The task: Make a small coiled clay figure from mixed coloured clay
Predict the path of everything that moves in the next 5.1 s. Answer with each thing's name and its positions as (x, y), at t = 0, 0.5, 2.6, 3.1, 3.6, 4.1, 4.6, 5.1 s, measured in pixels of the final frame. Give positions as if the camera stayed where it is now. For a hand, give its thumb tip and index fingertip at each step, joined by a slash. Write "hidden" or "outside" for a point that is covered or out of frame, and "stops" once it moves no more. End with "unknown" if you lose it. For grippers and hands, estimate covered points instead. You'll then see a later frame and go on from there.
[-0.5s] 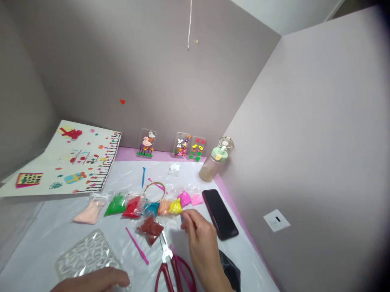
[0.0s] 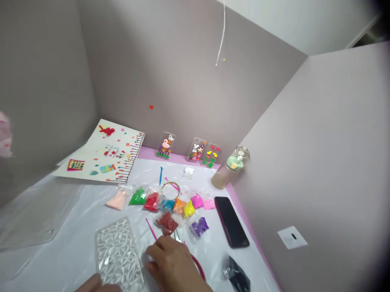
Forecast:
multicoloured clay lump: hidden outside outside hidden outside (89, 266) (91, 254) (86, 257)
right hand: (152, 264)/(150, 261) (120, 216)/(121, 209) unknown

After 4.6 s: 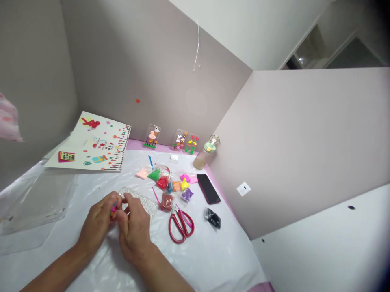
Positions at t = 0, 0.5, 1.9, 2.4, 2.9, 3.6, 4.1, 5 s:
multicoloured clay lump: (114, 211) (112, 211) (106, 233) (127, 251) (162, 242) (143, 234) (147, 243) (145, 239)
left hand: (119, 193)/(116, 212) (117, 192)/(117, 208) (115, 200)/(143, 187) (133, 224)/(149, 202) (144, 227)/(164, 209) (140, 228)/(149, 215) (141, 256)/(151, 249) (134, 243)/(139, 237)
right hand: (117, 212)/(121, 195) (116, 217)/(117, 199) (126, 215)/(145, 182) (131, 231)/(144, 194) (178, 222)/(160, 223) (148, 242)/(150, 233) (120, 289)/(144, 234) (140, 247)/(141, 243)

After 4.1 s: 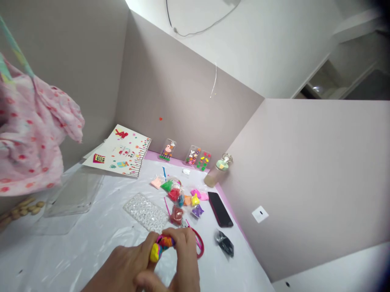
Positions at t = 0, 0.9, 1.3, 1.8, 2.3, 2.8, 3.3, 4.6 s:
multicoloured clay lump: (161, 246) (158, 244) (152, 248) (151, 260) (152, 260) (153, 251) (149, 240) (150, 266)
left hand: (152, 261)/(161, 257) (148, 245)/(152, 242) (150, 238)/(149, 249) (155, 250)/(146, 263) (154, 240)/(148, 253) (153, 248)/(148, 241) (148, 230)/(148, 230) (151, 242)/(151, 254)
right hand: (142, 276)/(161, 234) (153, 250)/(154, 246) (157, 250)/(155, 242) (158, 261)/(155, 264) (172, 254)/(169, 255) (155, 265)/(147, 267) (169, 269)/(167, 277) (161, 262)/(156, 256)

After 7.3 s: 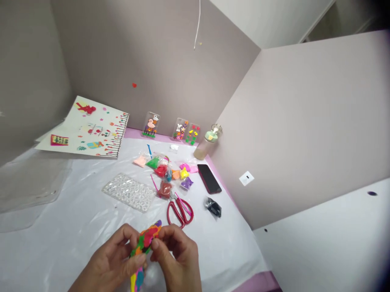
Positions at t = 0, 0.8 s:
right hand: (150, 238)/(149, 243) (143, 255)/(139, 253)

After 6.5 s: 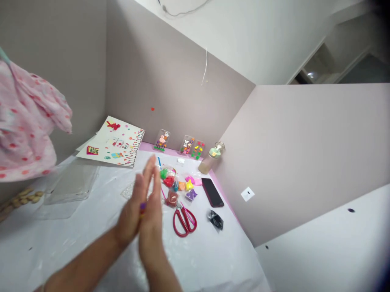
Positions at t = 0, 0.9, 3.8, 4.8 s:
multicoloured clay lump: (143, 209) (154, 213) (126, 218) hidden
left hand: (144, 185)/(155, 169) (155, 199)/(165, 195) (130, 207)/(138, 212) unknown
right hand: (163, 180)/(165, 163) (194, 182)/(191, 169) (174, 198)/(175, 178) unknown

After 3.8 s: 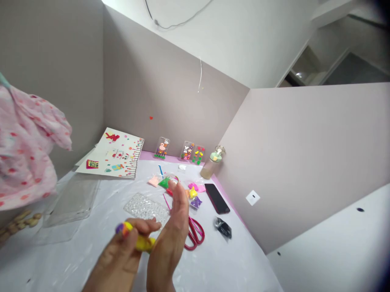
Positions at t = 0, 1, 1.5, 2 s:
multicoloured clay lump: (135, 238) hidden hidden (157, 231)

